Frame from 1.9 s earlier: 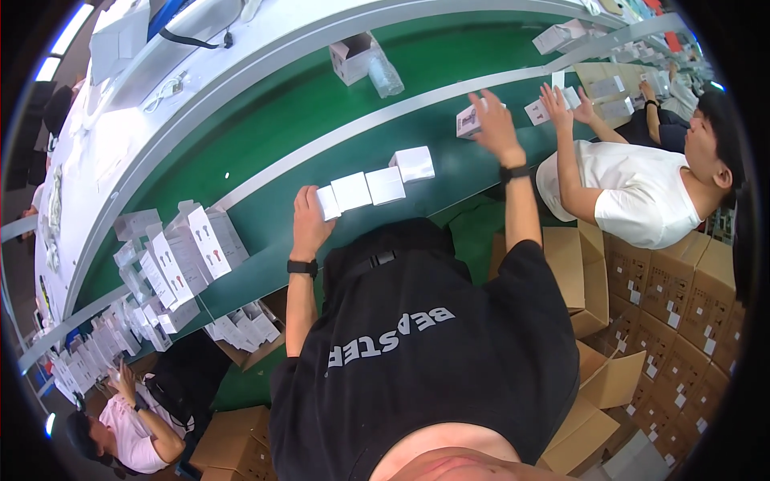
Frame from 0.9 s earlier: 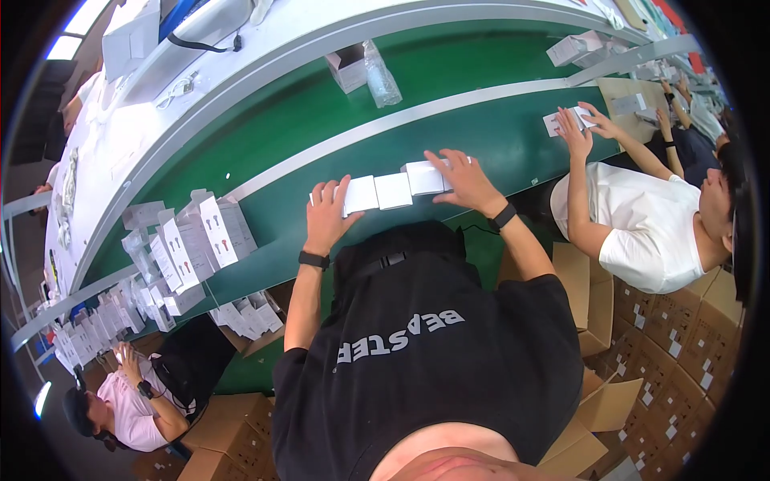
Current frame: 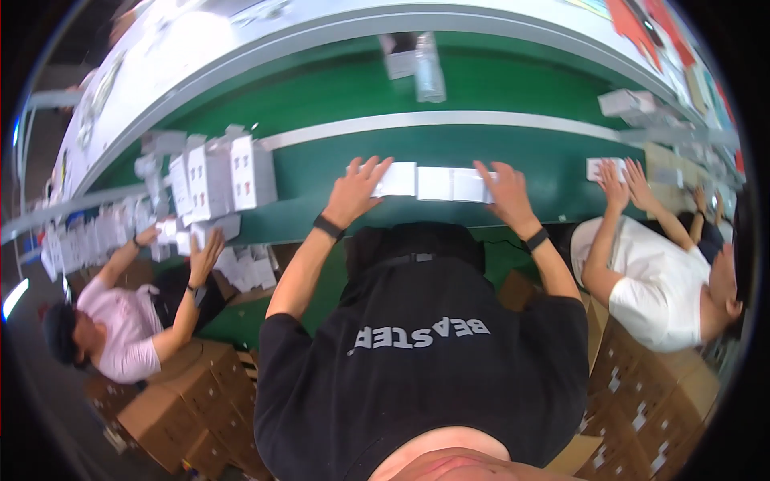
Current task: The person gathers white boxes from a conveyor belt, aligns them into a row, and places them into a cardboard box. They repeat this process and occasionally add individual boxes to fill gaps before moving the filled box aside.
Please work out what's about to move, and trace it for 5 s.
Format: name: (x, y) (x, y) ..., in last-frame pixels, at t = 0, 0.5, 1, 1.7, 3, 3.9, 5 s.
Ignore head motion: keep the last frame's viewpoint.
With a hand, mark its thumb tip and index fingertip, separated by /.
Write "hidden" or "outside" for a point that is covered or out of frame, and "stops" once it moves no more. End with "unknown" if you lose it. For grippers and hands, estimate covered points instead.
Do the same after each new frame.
first row of white boxes: (433, 183) (426, 196) (409, 280) (369, 379) hidden hidden hidden
second row of white boxes: hidden (190, 249) (190, 249) (190, 249) (190, 249) (195, 239) (315, 228)
left hand: (382, 199)/(391, 158) (385, 205)/(389, 172) (363, 240)/(399, 237) (388, 367)/(394, 381) (325, 293)/(338, 284) (194, 241)/(185, 215) (302, 240)/(288, 207)
right hand: (487, 205)/(481, 163) (479, 219)/(478, 179) (420, 320)/(443, 310) (343, 378)/(355, 390) (367, 332)/(379, 323) (230, 238)/(211, 219) (361, 237)/(355, 203)

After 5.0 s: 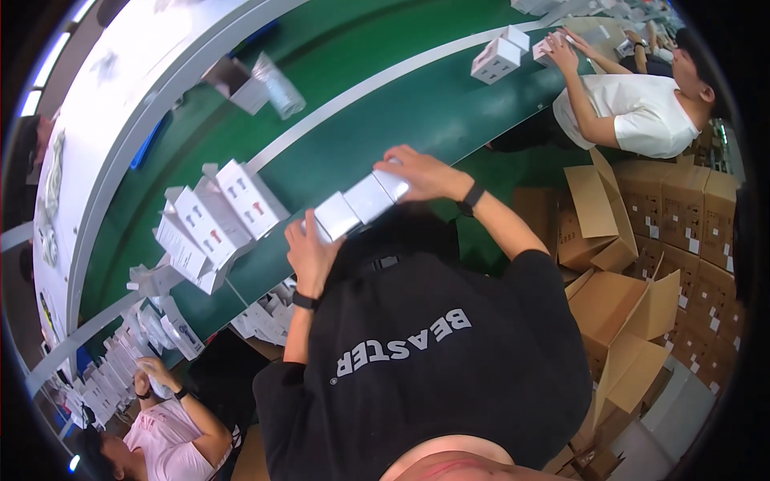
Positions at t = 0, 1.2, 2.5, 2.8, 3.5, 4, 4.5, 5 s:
second row of white boxes: (354, 207) (365, 131) (385, 118) (381, 123) (469, 301) (453, 360) (451, 335) (463, 335)
left hand: (338, 237)/(309, 210) (324, 189)/(307, 144) (335, 175)/(315, 135) (341, 171)/(315, 135) (423, 250)/(462, 242) (457, 328)/(471, 336) (455, 308)/(466, 320) (399, 273)/(394, 264)
right hand: (397, 199)/(377, 167) (469, 79)/(464, 60) (432, 119)/(406, 84) (426, 122)/(404, 89) (444, 325)/(473, 319) (424, 364)/(437, 370) (426, 340)/(441, 350) (390, 324)/(392, 324)

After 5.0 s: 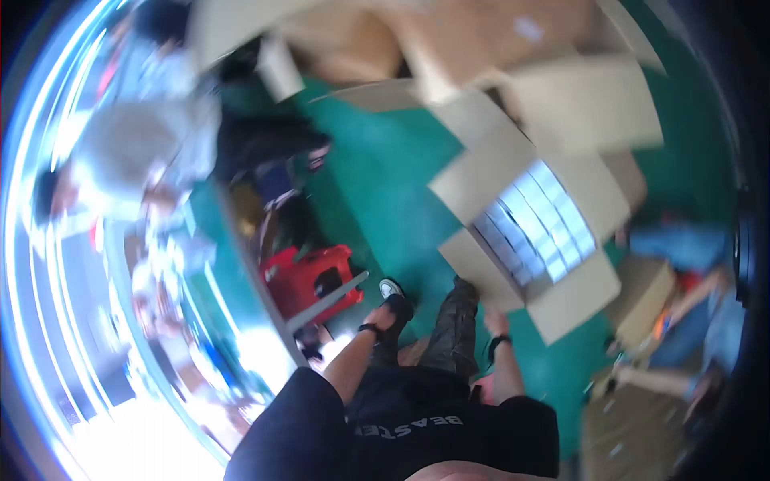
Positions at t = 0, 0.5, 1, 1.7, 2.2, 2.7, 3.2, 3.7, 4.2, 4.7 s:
third row of white boxes: hidden (196, 256) (196, 256) (209, 234) (197, 268) (239, 352) (231, 371) stops
left hand: (398, 313)/(395, 312) (326, 361)/(318, 364) (266, 322)/(255, 323) (207, 223)/(194, 241) (217, 269)/(199, 268) (261, 356)/(242, 351) (328, 444)/(328, 460) (342, 434)/(348, 446) (283, 390)/(289, 402) (276, 388)/(285, 396)
right hand: (491, 316)/(496, 311) (476, 266)/(476, 270) (256, 251)/(250, 237) (230, 189)/(221, 173) (217, 245)/(207, 228) (267, 317)/(254, 307) (247, 316)/(222, 311) (198, 268)/(184, 268) (198, 252)/(192, 259) (225, 302)/(212, 318)

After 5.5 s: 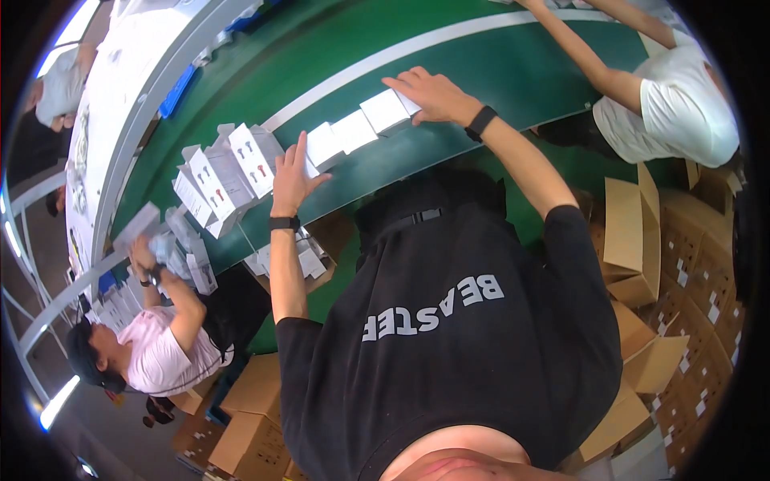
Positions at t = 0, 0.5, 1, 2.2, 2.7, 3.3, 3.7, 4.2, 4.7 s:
third row of white boxes: (354, 131) (374, 131) (454, 321) (446, 311) (445, 310) (445, 310) hidden hidden hidden
left hand: (324, 175)/(302, 137) (314, 148)/(304, 111) (444, 259)/(476, 270) (459, 286)/(466, 298) (454, 284)/(468, 294) (336, 175)/(334, 157) (352, 190)/(343, 156) (380, 137)/(352, 107) (425, 8)/outside
right hand: (418, 118)/(390, 82) (412, 135)/(404, 113) (425, 325)/(448, 329) (420, 312)/(433, 322) (419, 306)/(429, 318) (413, 273)/(413, 271) (452, 179)/(455, 171) outside (492, 50)/(508, 18)

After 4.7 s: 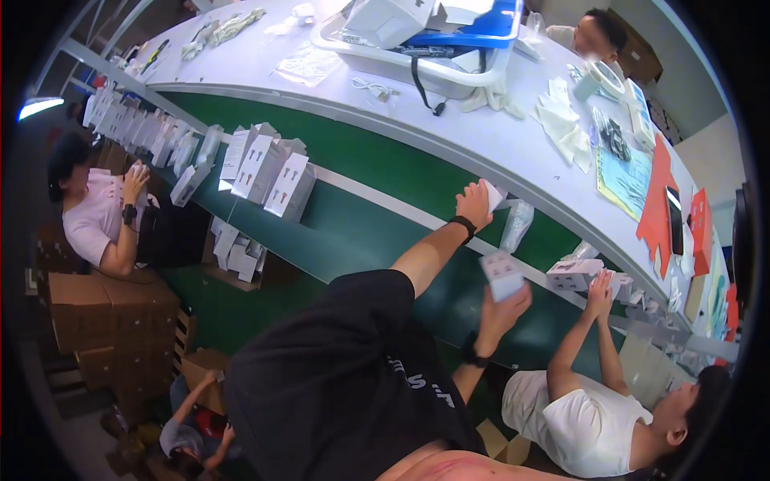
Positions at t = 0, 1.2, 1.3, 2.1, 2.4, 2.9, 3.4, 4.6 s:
fourth row of white boxes: (503, 275) (384, 264) (384, 264) (384, 264) (386, 264) (391, 266) (399, 271) (396, 270)
white printed product box: hidden (560, 272) (560, 272) (529, 221) (518, 217) (508, 194) stops
left hand: (491, 218)/(478, 185) (378, 284)/(393, 252) (378, 284)/(393, 252) (376, 282)/(390, 253) (378, 282)/(390, 252) (386, 284)/(397, 253) (383, 281)/(396, 251) (240, 235)/(239, 227)
right hand: (490, 289)/(524, 280) (474, 281)/(497, 264) (511, 280)/(534, 268) (526, 231)/(530, 232) (526, 226)/(529, 227) (574, 271)/(589, 256) (418, 300)/(430, 262) (419, 302)/(429, 259)

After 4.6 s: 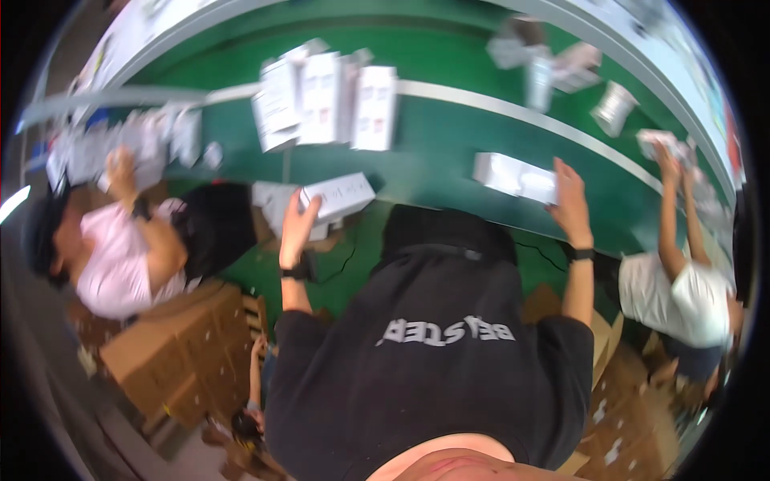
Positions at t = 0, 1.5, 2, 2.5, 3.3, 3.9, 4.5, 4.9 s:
fourth row of white boxes: (520, 178) (498, 182) (504, 183) (530, 183) (406, 353) (402, 334) (403, 323) (403, 323)
left hand: (318, 197)/(307, 188) (457, 193)/(459, 144) (462, 191)/(468, 150) (477, 185)/(496, 148) (430, 335)/(438, 353) (424, 329)/(425, 341) (482, 325)/(486, 321) (419, 349)/(426, 357)
right hand: (548, 206)/(557, 161) (638, 127)/(645, 120) (592, 212)/(597, 181) (554, 219)/(573, 195) (378, 350)/(384, 366) (379, 328)/(380, 339) (339, 330)/(332, 327) (378, 344)/(375, 352)

